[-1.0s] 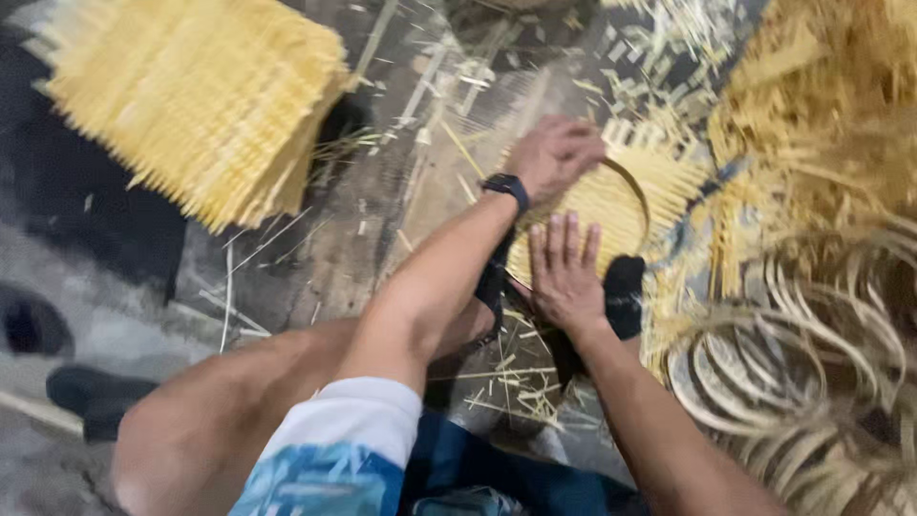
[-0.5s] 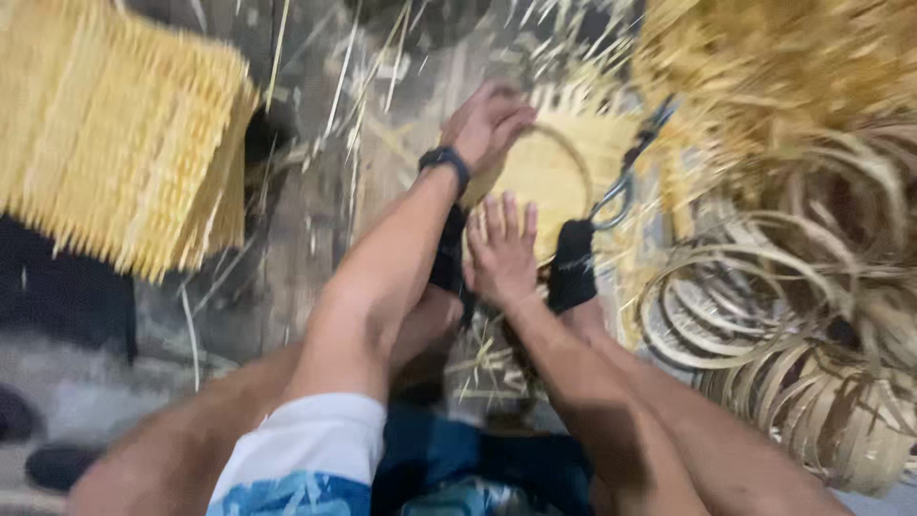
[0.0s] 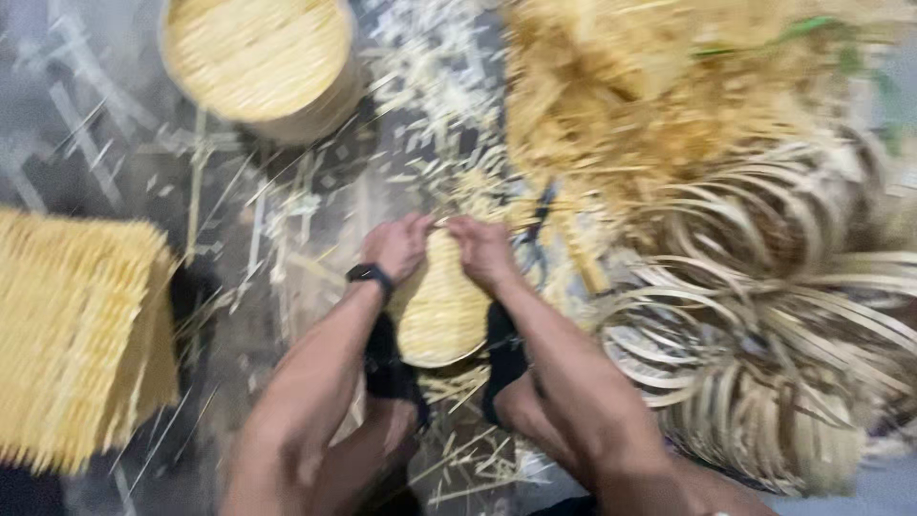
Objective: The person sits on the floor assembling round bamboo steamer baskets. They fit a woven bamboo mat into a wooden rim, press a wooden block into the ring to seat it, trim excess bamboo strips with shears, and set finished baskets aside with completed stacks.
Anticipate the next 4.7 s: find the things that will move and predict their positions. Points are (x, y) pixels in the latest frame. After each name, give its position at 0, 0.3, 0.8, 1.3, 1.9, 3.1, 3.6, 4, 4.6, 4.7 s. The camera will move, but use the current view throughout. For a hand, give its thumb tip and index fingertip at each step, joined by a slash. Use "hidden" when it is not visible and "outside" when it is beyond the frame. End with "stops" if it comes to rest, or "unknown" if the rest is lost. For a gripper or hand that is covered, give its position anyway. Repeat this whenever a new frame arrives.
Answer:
round woven bamboo basket with rim: (440, 298) (427, 298) (429, 305) (426, 302) (441, 304) (436, 286) (457, 289) (461, 297) (447, 287) (455, 289)
wooden block with handle: hidden hidden hidden hidden (449, 299) (441, 285) (466, 290) (468, 298) (447, 285) (456, 288)
metal shears: (536, 236) (536, 236) (536, 236) (536, 236) (536, 236) (548, 302) (536, 268) (510, 262) (524, 262) (513, 254)
left hand: (425, 219)/(424, 225) (423, 217)/(411, 229) (403, 225)/(397, 224) (394, 220)/(395, 232) (419, 348)/(423, 332) (472, 305)/(414, 253) (485, 320)/(443, 257) (469, 337)/(457, 259) (474, 324)/(449, 253) (475, 327)/(455, 254)
right hand: (454, 227)/(448, 222) (458, 234)/(458, 235) (412, 228)/(418, 234) (419, 221)/(430, 228) (539, 276)/(549, 268) (532, 309)/(554, 300) (562, 285)/(573, 265) (547, 281)/(556, 261) (536, 277)/(551, 251) (538, 273)/(554, 250)

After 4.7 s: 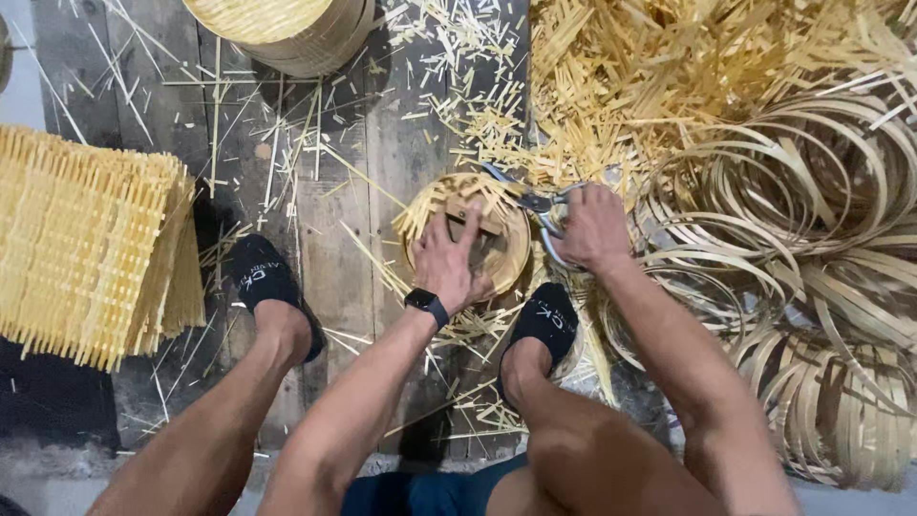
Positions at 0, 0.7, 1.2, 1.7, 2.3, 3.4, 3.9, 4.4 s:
round woven bamboo basket with rim: (468, 236) (467, 249) (463, 244) (456, 244) (456, 243) (449, 246) (448, 250) (454, 251)
wooden block with handle: (470, 235) (473, 252) (470, 245) (466, 248) (462, 244) (462, 251) (458, 259) (455, 261)
metal shears: (536, 205) (519, 201) (524, 205) (541, 213) (511, 206) (504, 201) (506, 209) (610, 166)
left hand: (488, 278)/(469, 199) (453, 267)/(498, 225) (491, 271)/(481, 223) (467, 291)/(487, 242) (488, 279)/(464, 202) (491, 277)/(480, 204) (470, 295)/(495, 241) (465, 210)/(459, 185)
right hand: (562, 228)/(582, 204) (552, 227)/(572, 198) (552, 222)/(573, 194) (552, 220)/(568, 202) (553, 223)/(567, 198) (565, 203)/(563, 194) (558, 221)/(562, 205) (582, 206)/(625, 197)

